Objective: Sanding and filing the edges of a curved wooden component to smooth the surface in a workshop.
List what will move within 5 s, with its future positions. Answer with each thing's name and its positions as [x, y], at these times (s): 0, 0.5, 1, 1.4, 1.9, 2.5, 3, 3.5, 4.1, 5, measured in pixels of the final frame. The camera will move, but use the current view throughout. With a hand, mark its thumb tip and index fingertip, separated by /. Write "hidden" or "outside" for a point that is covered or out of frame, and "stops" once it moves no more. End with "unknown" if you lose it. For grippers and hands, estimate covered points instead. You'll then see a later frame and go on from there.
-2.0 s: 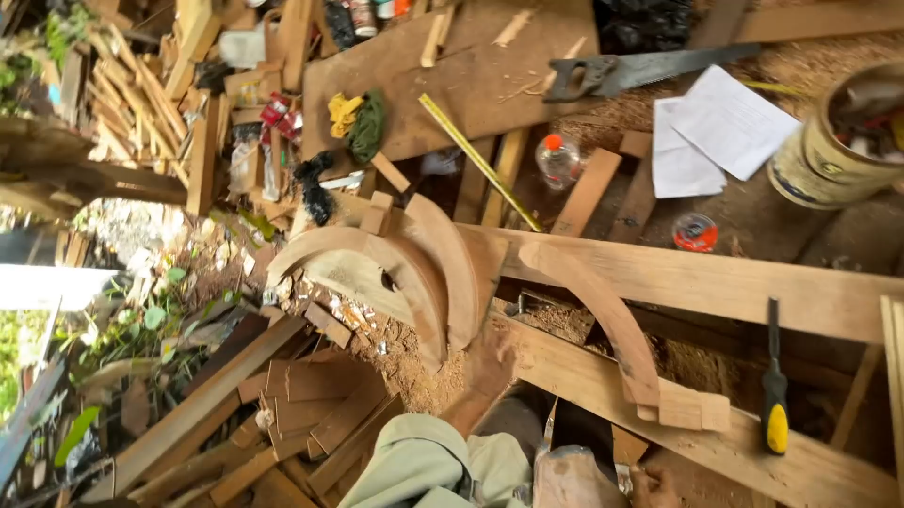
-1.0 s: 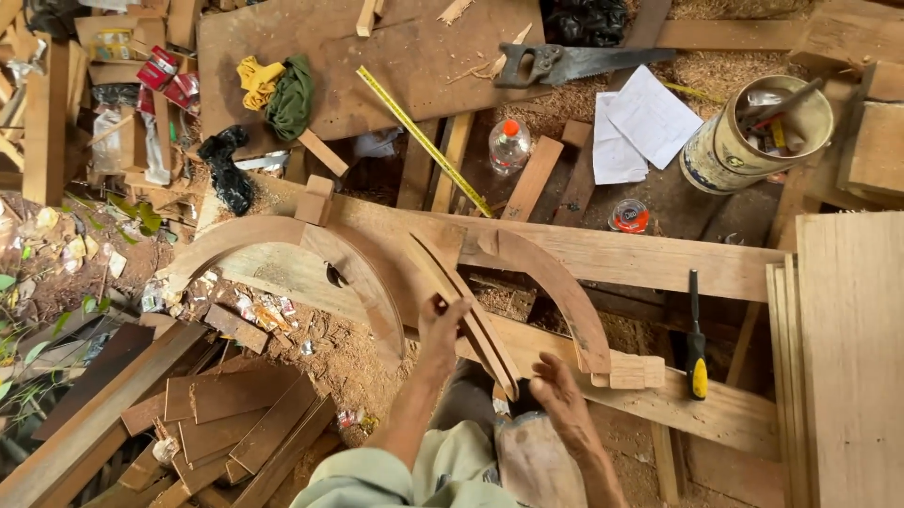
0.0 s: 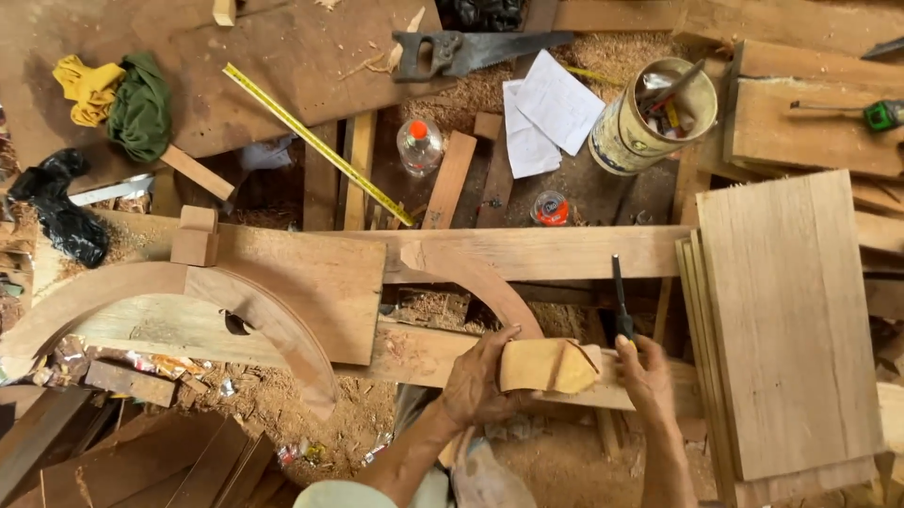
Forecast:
curved grooved wooden piece: [520, 367] [463, 371] [395, 396] [392, 404] [391, 397] stops
file with black and yellow handle: [623, 322] [620, 317] [540, 448] [511, 454] [503, 444] [506, 439] [510, 439] [510, 436] [506, 432] [496, 425]
left hand: [538, 395]/[516, 328] [480, 386]/[474, 345] [451, 403]/[456, 351] [424, 400]/[446, 358] [475, 404]/[444, 359] [470, 389]/[446, 353] [469, 398]/[445, 359] [455, 389]/[447, 357] [473, 403]/[447, 355] [473, 401]/[446, 351]
right hand: [621, 340]/[630, 338] [618, 347]/[635, 340] [536, 495]/[542, 469] [506, 495]/[524, 466] [499, 482]/[513, 456] [503, 478]/[515, 448] [509, 479]/[520, 450] [511, 477]/[521, 445] [508, 472]/[517, 441] [496, 464]/[509, 436]

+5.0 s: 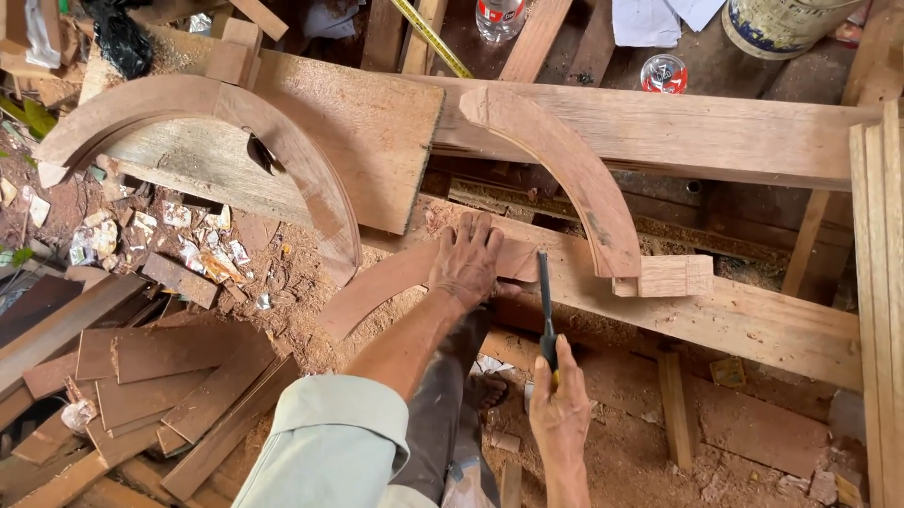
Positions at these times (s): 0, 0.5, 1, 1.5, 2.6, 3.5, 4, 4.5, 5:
curved grooved wooden piece: [418, 262] [419, 261] [419, 262] [437, 267] [454, 256] [450, 254] stops
file with black and yellow handle: [548, 330] [549, 339] [550, 338] [545, 327] [513, 336] [529, 312] [517, 326] [514, 320] [517, 281]
left hand: [522, 292]/[497, 227] [523, 293]/[495, 231] [520, 295]/[496, 229] [522, 264]/[479, 218] [507, 259]/[480, 210] stops
right hand: [543, 367]/[565, 339] [538, 379]/[562, 352] [543, 374]/[565, 345] [533, 363]/[558, 335] [519, 364]/[518, 335] [520, 352]/[541, 321] [506, 369]/[529, 339] [501, 361]/[524, 333] [506, 320]/[530, 292]

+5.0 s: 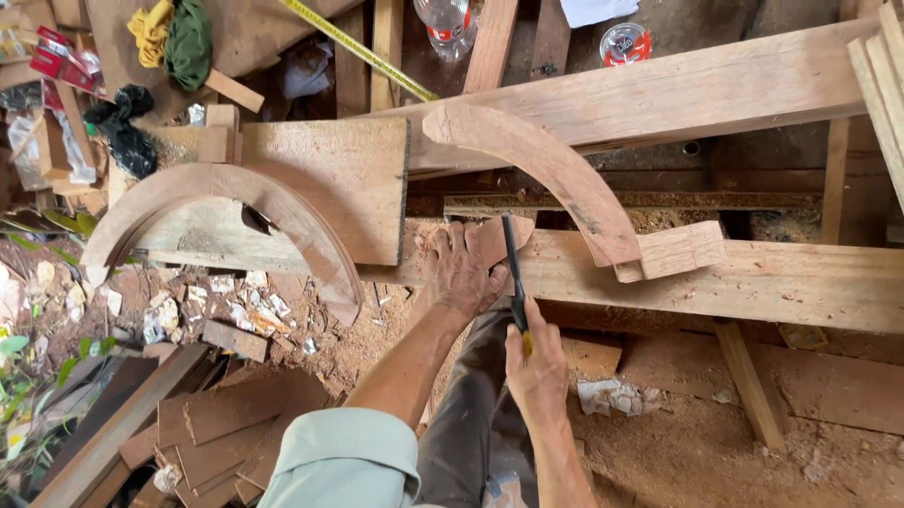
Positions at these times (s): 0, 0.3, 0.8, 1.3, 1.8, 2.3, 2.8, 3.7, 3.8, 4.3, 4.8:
curved grooved wooden piece: [446, 274] [448, 271] [450, 275] [449, 274] [448, 275] [457, 359] [470, 406] [480, 400] [479, 405] [476, 404] [494, 388]
file with black and yellow handle: [517, 291] [517, 299] [522, 297] [520, 292] [526, 324] [591, 378] [540, 409] [519, 428] [515, 431] [518, 431] [530, 418]
left hand: [503, 265]/[470, 223] [503, 263]/[471, 223] [504, 266]/[470, 225] [506, 264]/[471, 224] [504, 267]/[468, 225] [502, 283]/[459, 249] [488, 343]/[449, 297] [505, 341]/[467, 306] [506, 343]/[471, 306] [507, 333]/[471, 310] [508, 330]/[482, 298]
right hand: [513, 332]/[532, 299] [516, 339]/[529, 312] [519, 339]/[538, 304] [517, 332]/[533, 301] [532, 357]/[535, 326] [583, 410]/[581, 397] [531, 430]/[547, 391] [495, 464]/[527, 418] [491, 470]/[521, 421] [495, 467]/[528, 423] [528, 458]/[539, 405]

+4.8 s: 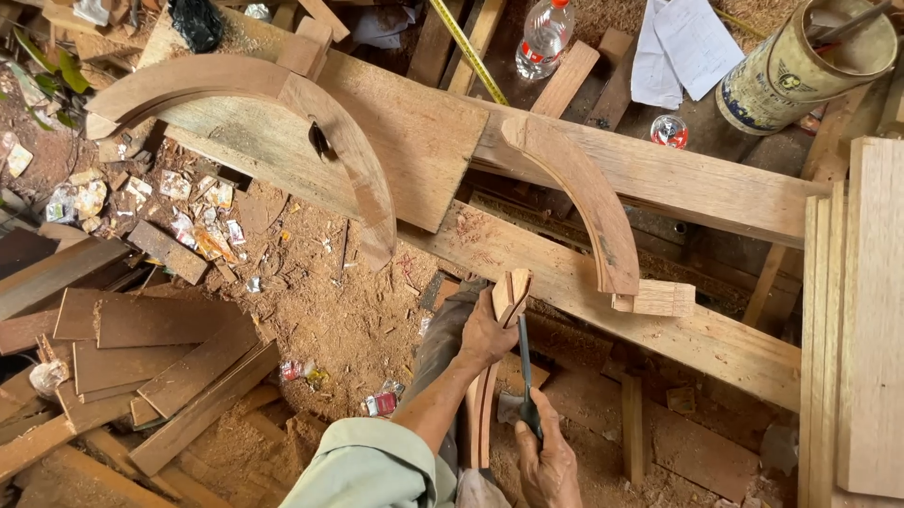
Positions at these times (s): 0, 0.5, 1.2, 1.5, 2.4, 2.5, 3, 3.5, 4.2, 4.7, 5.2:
file with black and yellow handle: [528, 395] [527, 381] [524, 370] [517, 362] [525, 384] [526, 385] [525, 382] [524, 381] [522, 378] [513, 366] [514, 368]
right hand: [521, 425]/[536, 387] [525, 406]/[532, 373] [525, 389]/[527, 362] [520, 370]/[523, 348] [528, 405]/[529, 375] [530, 405]/[532, 374] [529, 404]/[529, 374] [528, 403]/[529, 374] [525, 400]/[525, 371] [512, 385]/[514, 359] [514, 388]/[516, 363]

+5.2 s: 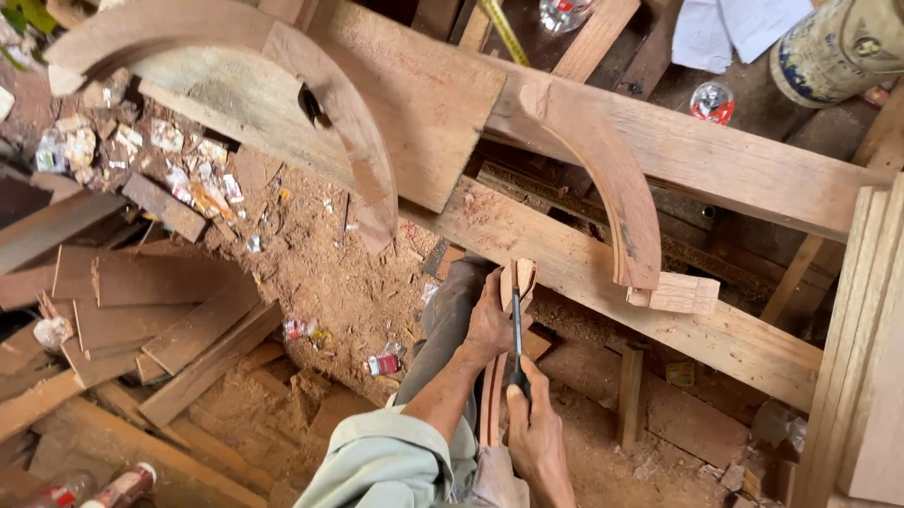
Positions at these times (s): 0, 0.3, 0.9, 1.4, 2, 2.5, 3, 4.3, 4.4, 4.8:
curved grooved wooden piece: [496, 357] [494, 354] [492, 355] [492, 358] [483, 354] [481, 356] [488, 364] [530, 389] [529, 389] [512, 366]
file with black and yellow handle: [518, 365] [515, 359] [512, 344] [514, 311] [576, 422] [536, 420] [549, 420] [567, 426] [567, 425] [560, 418]
left hand: [526, 313]/[507, 268] [528, 312]/[508, 267] [527, 312]/[502, 267] [524, 301]/[503, 267] [510, 319]/[504, 279] [510, 319]/[504, 279] [524, 329]/[508, 297] [521, 341]/[554, 309] [522, 340]/[553, 309] [547, 317]/[508, 284]
right hand: [517, 390]/[520, 358] [512, 381]/[518, 350] [513, 363]/[515, 337] [514, 325]/[519, 301] [566, 436]/[584, 409] [528, 437]/[541, 407] [548, 435]/[558, 406] [561, 443]/[576, 413] [561, 442]/[576, 412] [558, 440]/[568, 405]

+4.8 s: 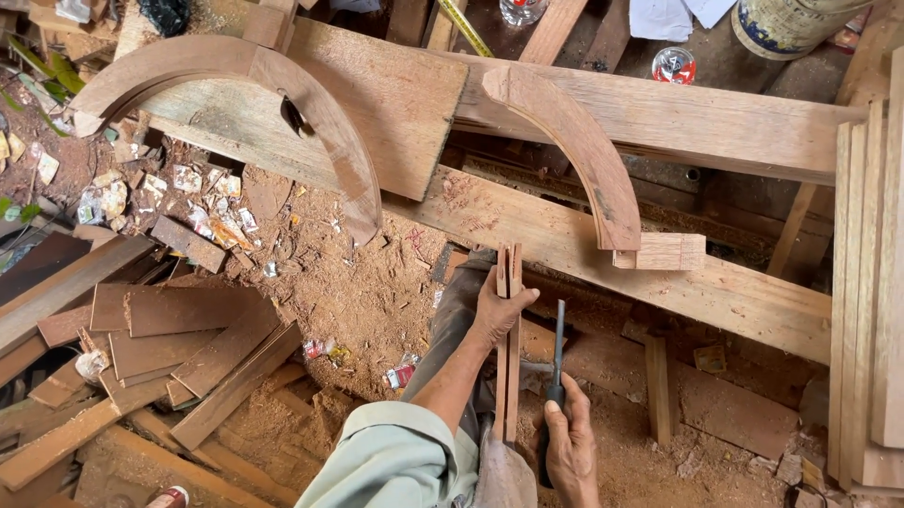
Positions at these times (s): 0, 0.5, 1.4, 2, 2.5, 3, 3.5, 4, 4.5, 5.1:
curved grooved wooden piece: [508, 346] [505, 331] [498, 320] [491, 312] [488, 331] [538, 356] [547, 365] [536, 363] [513, 353] [503, 328]
file with black and yellow handle: [555, 385] [526, 353] [511, 330] [506, 316] [521, 290] [570, 442] [586, 458] [581, 452] [579, 450] [526, 355]
left hand: [535, 291]/[499, 267] [519, 277]/[497, 253] [515, 281]/[497, 274] [515, 281]/[498, 265] [506, 292]/[486, 251] [516, 320]/[537, 276] [516, 332]/[532, 286] [507, 317]/[510, 284] [521, 306]/[489, 269] [520, 278]/[490, 247]
right hand: [553, 406]/[563, 374] [518, 382]/[532, 348] [500, 369]/[514, 333] [492, 348]/[505, 317] [516, 312]/[522, 285] [551, 450]/[569, 443] [573, 470]/[580, 464] [574, 455]/[576, 456] [563, 462]/[580, 450] [517, 381]/[529, 348]

